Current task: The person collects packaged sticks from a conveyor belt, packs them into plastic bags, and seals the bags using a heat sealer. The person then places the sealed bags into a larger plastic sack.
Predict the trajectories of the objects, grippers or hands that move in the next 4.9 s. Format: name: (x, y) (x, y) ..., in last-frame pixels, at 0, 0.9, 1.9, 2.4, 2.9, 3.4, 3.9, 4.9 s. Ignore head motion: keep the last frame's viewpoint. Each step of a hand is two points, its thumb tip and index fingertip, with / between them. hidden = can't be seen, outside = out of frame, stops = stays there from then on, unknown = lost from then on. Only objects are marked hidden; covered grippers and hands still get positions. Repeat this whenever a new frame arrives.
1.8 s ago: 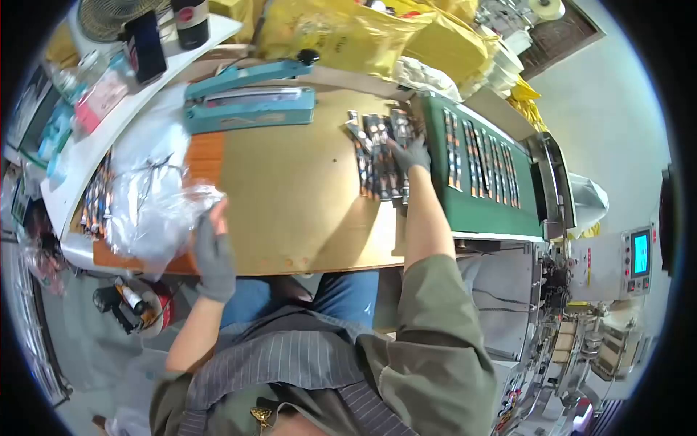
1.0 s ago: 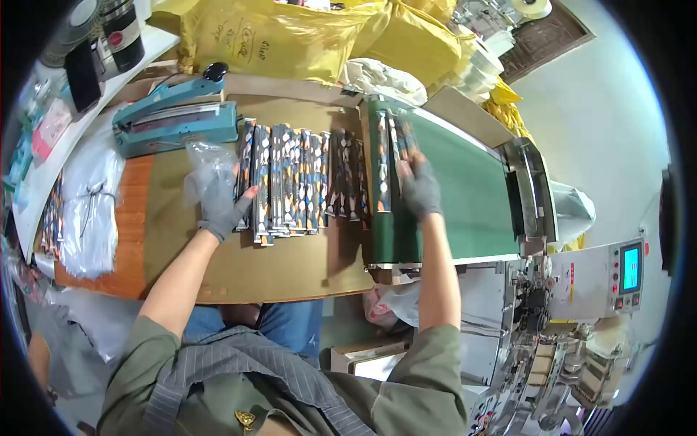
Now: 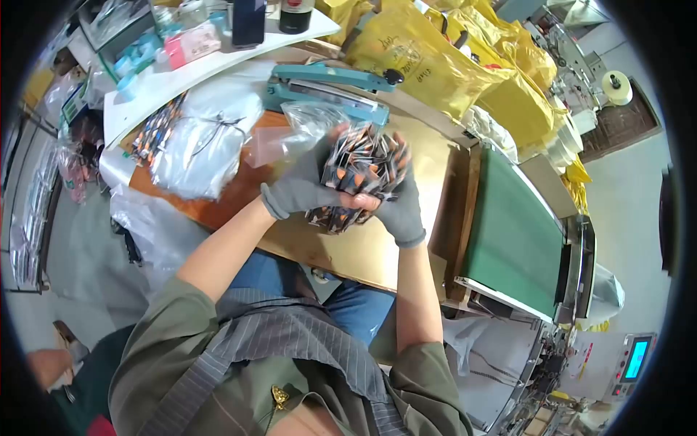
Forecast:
clear plastic bag: (303, 129) (302, 200) (372, 179) (324, 195) (315, 169) (313, 150) (318, 155) (281, 175)
bundle of patterned packaged sticks: (357, 174) (312, 308) (367, 184) (324, 198) (313, 171) (311, 152) (316, 158) (281, 175)
left hand: (362, 200)/(356, 122) (291, 257)/(292, 243) (353, 136)/(351, 140) (367, 163)/(383, 140) (327, 137)/(326, 135) (321, 114)/(319, 115) (322, 122)/(320, 120) (198, 170)/(195, 169)
right hand: (358, 196)/(381, 139) (352, 217)/(305, 211) (451, 172)/(449, 173) (379, 180)/(399, 170) (384, 47)/(405, 56) (371, 60)/(389, 67) (379, 82)/(383, 88) (344, 242)/(354, 229)

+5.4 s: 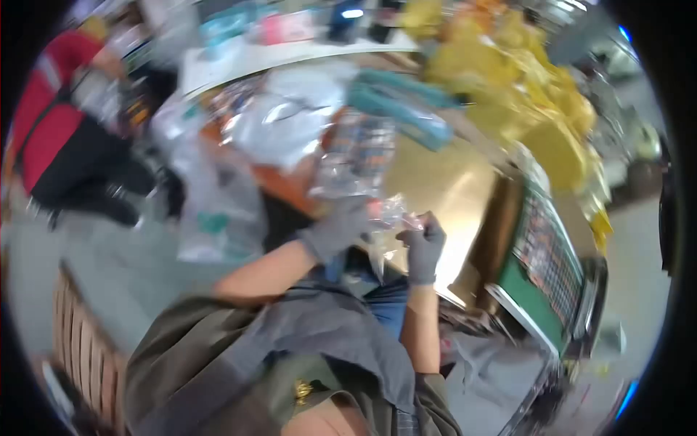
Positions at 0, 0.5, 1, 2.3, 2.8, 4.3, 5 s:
clear plastic bag: (387, 223) (405, 149) (383, 136) (374, 134) (380, 140) (421, 156) (451, 125)
bundle of patterned packaged sticks: hidden (478, 212) (478, 212) (478, 212) (478, 212) (447, 198) (461, 171)
left hand: (376, 211)/(381, 209) (443, 163)/(441, 149) (399, 165)/(389, 142) (392, 162)/(386, 141) (394, 171)/(381, 156) (449, 163)/(440, 167) (458, 198)/(466, 160)
right hand: (396, 223)/(396, 223) (398, 280)/(434, 260) unknown

